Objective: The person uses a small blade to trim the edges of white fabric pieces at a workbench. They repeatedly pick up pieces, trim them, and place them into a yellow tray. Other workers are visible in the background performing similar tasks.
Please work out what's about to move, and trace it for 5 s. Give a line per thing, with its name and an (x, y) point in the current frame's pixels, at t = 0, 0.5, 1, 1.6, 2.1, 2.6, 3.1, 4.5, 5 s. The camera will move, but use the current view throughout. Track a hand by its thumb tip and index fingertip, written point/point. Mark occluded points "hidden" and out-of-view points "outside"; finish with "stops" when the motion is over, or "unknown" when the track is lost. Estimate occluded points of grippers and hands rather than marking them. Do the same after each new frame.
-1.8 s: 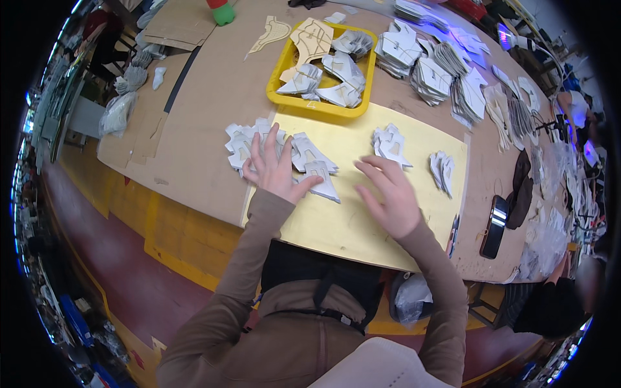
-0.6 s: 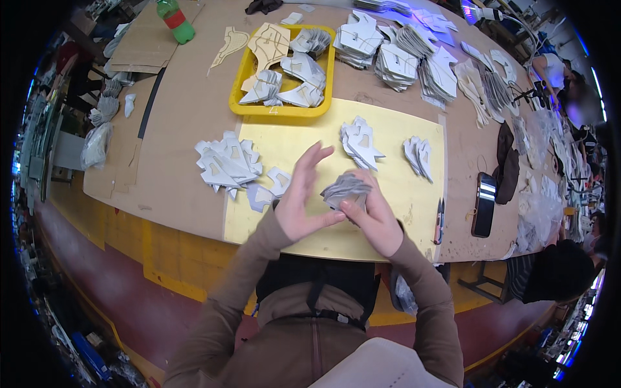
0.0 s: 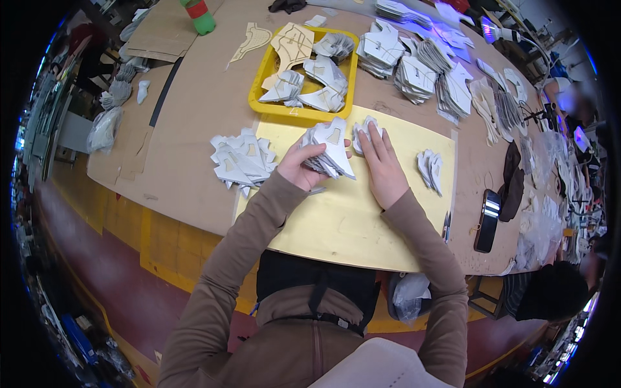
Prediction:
stack of white fabric pieces: (328, 150) (336, 166) (332, 167) (319, 158) (328, 163) (330, 158) (322, 158) (337, 177) (347, 169)
white fabric piece with cutout: hidden (352, 166) (359, 162) (439, 167) (434, 170) hidden hidden hidden hidden
white fabric piece with cutout: hidden hidden hidden hidden (356, 162) (370, 137) hidden hidden hidden
left hand: (321, 145)/(332, 127) (333, 162)/(345, 143) (334, 163)/(341, 143) (314, 154)/(320, 132) (331, 155)/(339, 139) (323, 149)/(333, 134) (328, 151)/(336, 135) (338, 171)/(344, 153) (337, 167)/(343, 152)
right hand: (368, 161)/(362, 133) (362, 162)/(365, 143) (372, 156)/(370, 145) (444, 160)/(446, 148) (362, 163)/(362, 152) (373, 139)/(375, 122) (361, 149)/(362, 137) (363, 164)/(361, 150) (384, 154)/(382, 139)

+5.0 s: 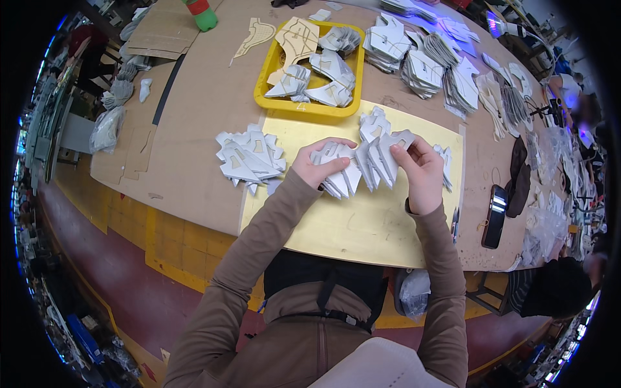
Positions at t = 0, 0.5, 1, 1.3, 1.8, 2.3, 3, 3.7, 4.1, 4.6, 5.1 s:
stack of white fabric pieces: (357, 165) (359, 167) (359, 169) (349, 172) (432, 166) (445, 171) stops
white fabric piece with cutout: hidden hidden hidden hidden hidden (301, 179) (301, 179) (456, 163) (458, 174) (406, 189) (378, 200)
white fabric piece with cutout: (274, 186) (274, 186) (274, 186) (274, 186) (274, 186) (274, 186) (274, 186) (275, 187) (318, 179) (368, 197) (358, 199)
white fabric piece with cutout: hidden hidden hidden hidden (325, 162) (346, 178) (374, 126) (374, 133) stops
left hand: (346, 163)/(352, 147) (346, 157)/(357, 135) (343, 149)/(358, 137) (337, 144)/(356, 134) (315, 127)/(345, 124) (331, 147)/(368, 138) (251, 167)/(260, 157) (274, 196)/(273, 179) (300, 174)/(301, 163) (352, 189)/(353, 181) (348, 197)/(354, 188)
right hand: (394, 149)/(391, 135) (388, 153)/(384, 140) (385, 152)/(381, 138) (361, 158)/(357, 146) (445, 155)/(442, 140) (427, 165)/(435, 140) (380, 137)/(384, 116) (468, 170)/(470, 155) (466, 181)/(470, 170) (409, 193)/(410, 183) (374, 202)/(374, 195)

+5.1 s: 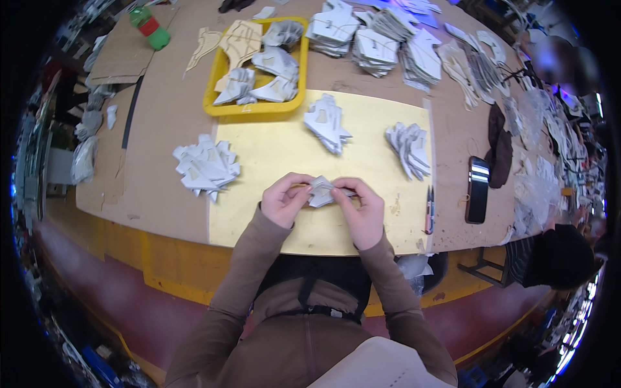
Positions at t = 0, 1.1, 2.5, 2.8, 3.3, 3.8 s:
large pile of white fabric pieces: (207, 166) (219, 160) (243, 215) (298, 212) (300, 209) (303, 205)
left hand: (309, 191)/(315, 181) (213, 173)/(189, 160) (246, 211)/(231, 185) (293, 220)/(296, 187) (310, 213)/(311, 184) (312, 218)/(308, 183)
right hand: (335, 193)/(335, 185) (287, 173)/(284, 145) (255, 222)/(235, 198) (309, 219)/(297, 188) (299, 232)/(308, 184) (313, 217)/(315, 181)

